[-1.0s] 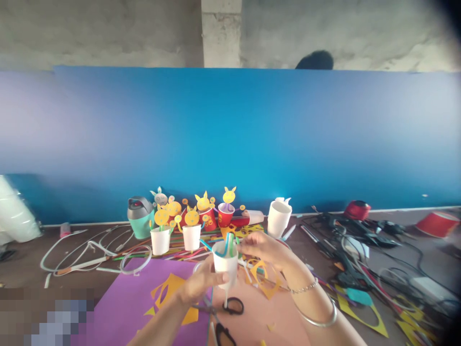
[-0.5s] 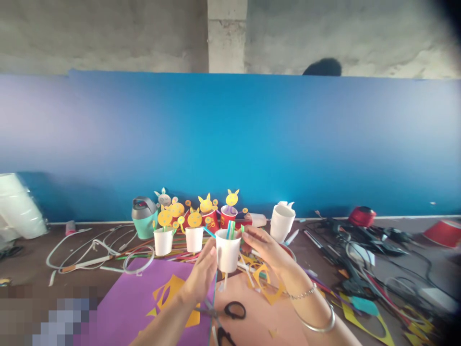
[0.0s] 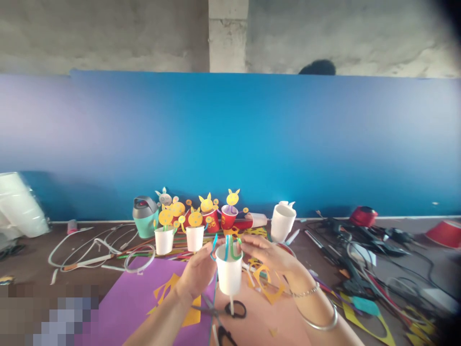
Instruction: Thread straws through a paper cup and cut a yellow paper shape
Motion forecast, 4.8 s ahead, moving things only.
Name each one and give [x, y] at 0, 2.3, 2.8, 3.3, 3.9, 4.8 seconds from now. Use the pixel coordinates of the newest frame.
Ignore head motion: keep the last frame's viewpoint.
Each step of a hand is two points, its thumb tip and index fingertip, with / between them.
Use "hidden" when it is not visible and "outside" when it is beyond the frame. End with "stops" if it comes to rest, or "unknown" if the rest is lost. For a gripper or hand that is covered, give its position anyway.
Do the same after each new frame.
white paper cup with straws: [229, 270] [214, 240] [224, 249] [225, 251] [216, 241] [219, 243]
black-handled scissors: [223, 320] [226, 306] [237, 274] [248, 245] [254, 245] [230, 297]
left hand: [215, 244]/[225, 244] [219, 243]/[205, 224] [228, 259]/[219, 233] [227, 262]/[223, 234] [219, 246]/[206, 226] [224, 252]/[207, 233]
right hand: [239, 246]/[236, 248] [238, 313]/[234, 313] unknown

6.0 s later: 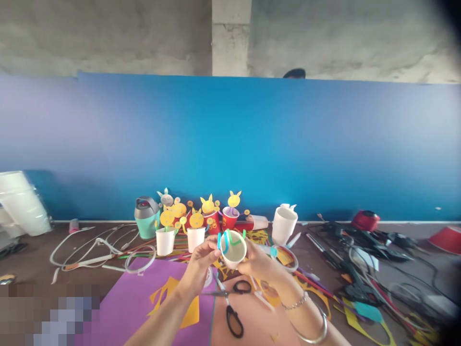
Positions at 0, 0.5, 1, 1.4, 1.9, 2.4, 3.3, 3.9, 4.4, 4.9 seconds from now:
white paper cup with straws: [233, 249] [232, 251] [229, 245] [224, 246] [226, 250] [225, 255] [224, 256] [226, 258] [227, 255] [223, 254]
left hand: [221, 250]/[219, 254] [217, 246]/[219, 255] [220, 254]/[225, 235] [231, 257]/[228, 238] [234, 266]/[229, 236] [236, 271]/[232, 241] [233, 270]/[233, 245] [232, 271]/[234, 249] [231, 266]/[230, 237] [211, 241]/[209, 243]
right hand: [235, 265]/[226, 246] [235, 265]/[226, 247] [229, 262]/[226, 243] [237, 244]/[234, 230] [243, 237]/[239, 229] [232, 257]/[226, 261] [238, 241]/[238, 242] [237, 238]/[241, 245] [231, 253]/[230, 246] [228, 249]/[233, 252]

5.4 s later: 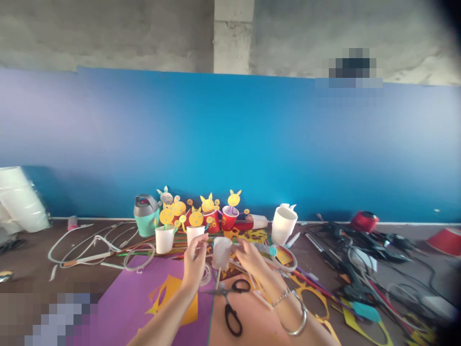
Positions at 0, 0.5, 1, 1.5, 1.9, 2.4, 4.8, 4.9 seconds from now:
black-handled scissors: [230, 301] [230, 301] [230, 301] [230, 301] [230, 301] [230, 301] [251, 280] [250, 278]
yellow paper sheet: [175, 299] [175, 299] [175, 299] [175, 299] [175, 299] [175, 299] [242, 337] [241, 334]
left hand: [207, 240]/[208, 236] [212, 242]/[213, 233] [209, 267]/[209, 251] [211, 268]/[217, 251] [208, 268]/[214, 246] [214, 267]/[220, 252] [239, 319]/[247, 309] [247, 343]/[242, 336]
right hand: [233, 246]/[231, 243] [255, 242]/[252, 250] [247, 265]/[246, 257] [254, 261]/[247, 256] [246, 269]/[242, 267] [248, 269]/[241, 271] [260, 282]/[253, 283] [259, 279]/[253, 279]

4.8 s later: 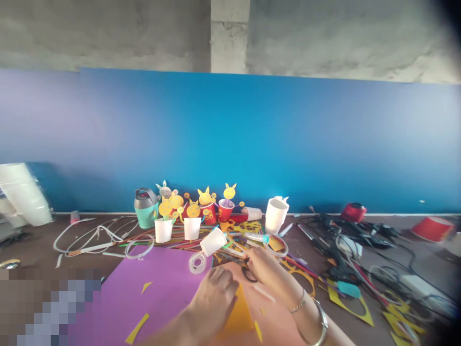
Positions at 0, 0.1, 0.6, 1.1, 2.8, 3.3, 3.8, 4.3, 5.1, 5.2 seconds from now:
yellow paper sheet: [235, 311] [234, 310] [233, 306] [233, 306] [243, 305] [240, 299] stops
clear tape roll: [197, 262] [197, 262] [200, 262] [202, 261] [233, 294] stops
purple pen: hidden hidden hidden hidden hidden hidden hidden [253, 241] [259, 225] [257, 226]
left hand: [233, 296]/[240, 289] [240, 318]/[235, 313] [202, 268]/[206, 254] [206, 266]/[206, 244] [231, 303]/[240, 284] [233, 305]/[241, 290] [230, 305]/[243, 299] [228, 298]/[238, 296] [237, 324]/[238, 292] [237, 321]/[238, 291]
right hand: [252, 265]/[246, 267] [252, 263]/[246, 264] [247, 262]/[247, 265] [246, 265]/[245, 268] [261, 249]/[254, 252] [259, 248]/[250, 245] [259, 243]/[253, 246] [256, 244]/[253, 246] [259, 230]/[255, 225] [258, 230]/[254, 227]

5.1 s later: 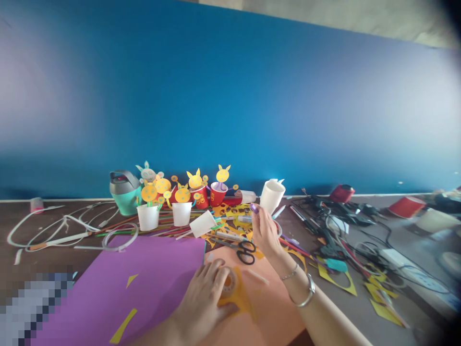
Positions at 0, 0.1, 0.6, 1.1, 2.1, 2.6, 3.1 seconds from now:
clear tape roll: [228, 283] [227, 282] [228, 275] [228, 274] [228, 275] [228, 273] [229, 277]
white marker with green end: [230, 236] [230, 236] [230, 236] [230, 236] [230, 235] [251, 212] hidden
purple pen: [255, 210] [252, 210] [244, 221] hidden hidden hidden hidden
left hand: [231, 308]/[232, 278] [231, 305]/[232, 277] [226, 292]/[232, 274] [222, 286]/[231, 275] [223, 286]/[232, 273] [223, 285]/[229, 270] [227, 286]/[231, 276]
right hand: [255, 215]/[250, 210] [254, 215]/[248, 212] [245, 223]/[241, 223] [243, 225]/[240, 225] [239, 234]/[237, 237] [248, 219]/[247, 218] unknown

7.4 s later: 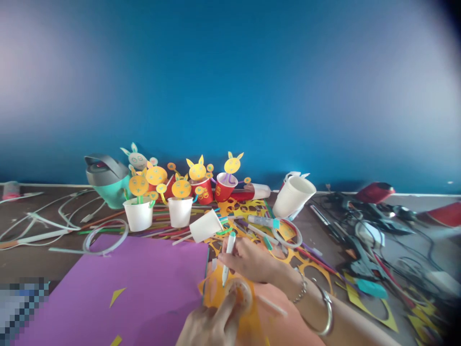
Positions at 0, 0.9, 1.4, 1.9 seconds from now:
white marker with green end: [228, 258] [234, 251] [256, 263] [281, 298]
right hand: [222, 256]/[229, 264] [229, 252]/[238, 261] [249, 258]/[254, 268] [268, 288]/[271, 303]

